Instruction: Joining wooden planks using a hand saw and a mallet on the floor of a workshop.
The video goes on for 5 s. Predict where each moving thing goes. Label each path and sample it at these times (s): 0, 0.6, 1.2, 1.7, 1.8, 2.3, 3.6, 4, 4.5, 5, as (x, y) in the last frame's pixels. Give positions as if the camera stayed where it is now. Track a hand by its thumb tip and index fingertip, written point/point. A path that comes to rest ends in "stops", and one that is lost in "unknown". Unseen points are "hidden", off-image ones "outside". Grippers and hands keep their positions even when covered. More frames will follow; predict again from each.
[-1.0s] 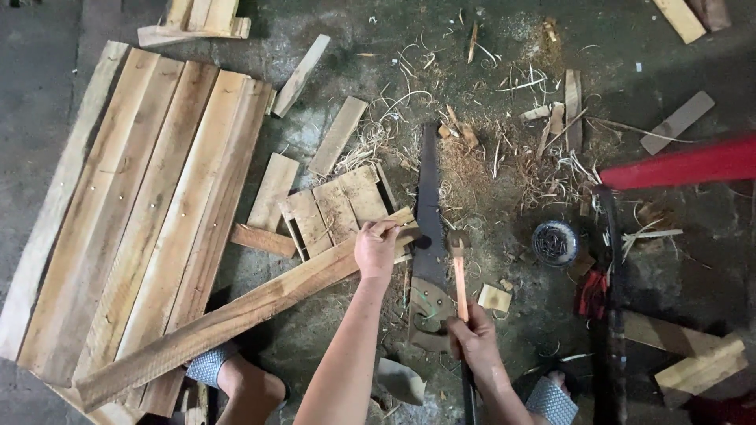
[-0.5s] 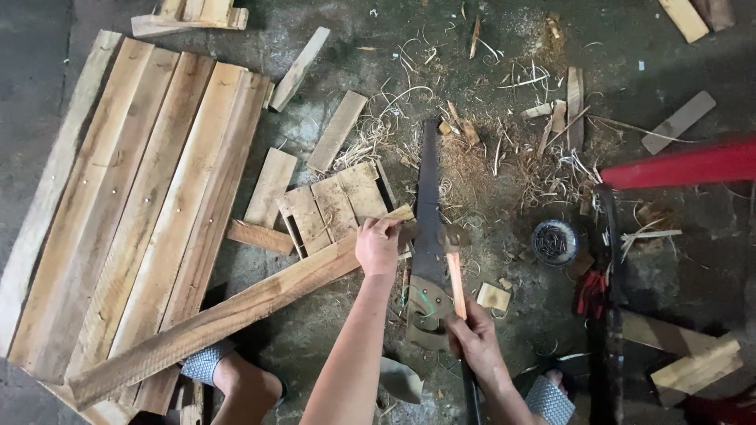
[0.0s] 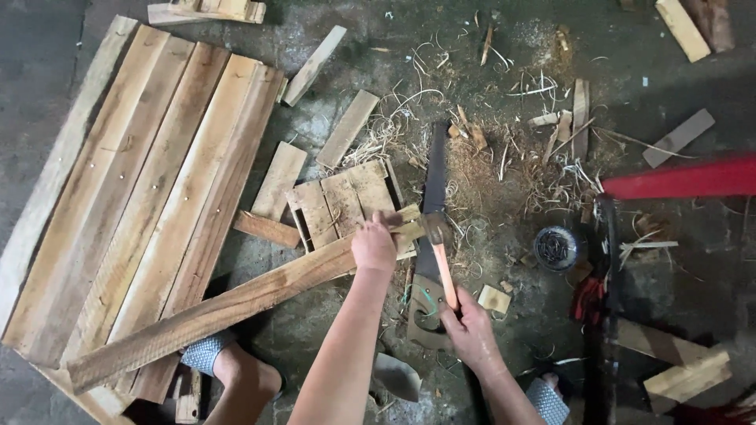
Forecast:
claw hammer with wooden handle: (443, 262) (430, 257) (431, 256) (428, 255) (431, 253) (459, 270) (416, 260) (415, 260) (439, 253) (443, 256)
long wooden plank with notched end: (246, 300) (239, 306) (233, 306) (231, 307) (233, 304) (245, 301) (239, 292) stops
left hand: (393, 236)/(383, 224) (387, 247)/(380, 228) (381, 248)/(384, 227) (380, 244)/(386, 231) (388, 244)/(385, 231) (388, 249)/(384, 230) (380, 250)/(385, 224) (384, 253)/(381, 227) stops
right hand: (443, 306)/(441, 301) (437, 292)/(441, 296) (437, 291)/(439, 281) (437, 290)/(439, 276) (437, 289)/(437, 288) (458, 307)/(456, 299) (428, 295)/(435, 271) (426, 294)/(430, 291) (439, 286)/(437, 294) (441, 288)/(438, 287)

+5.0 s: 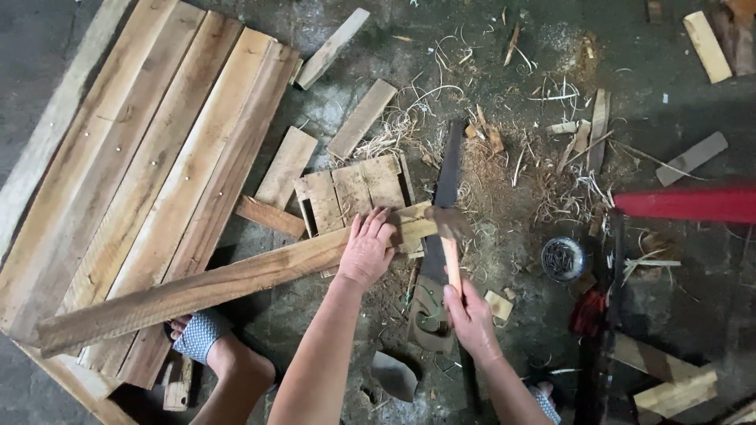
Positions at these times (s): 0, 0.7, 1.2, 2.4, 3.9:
claw hammer with wooden handle: (451, 257) (448, 260) (433, 255) (441, 257) (470, 296)
long wooden plank with notched end: (236, 279) (236, 280) (237, 280) (236, 280) (253, 284)
left hand: (392, 249)/(393, 233) (392, 248)/(391, 230) (391, 248)/(391, 231) (394, 250)/(390, 225) (404, 268)/(397, 223)
right hand: (446, 290)/(443, 288) (444, 294)/(443, 303) (436, 293)/(434, 296) (437, 295)/(434, 281) (461, 322)/(466, 326)

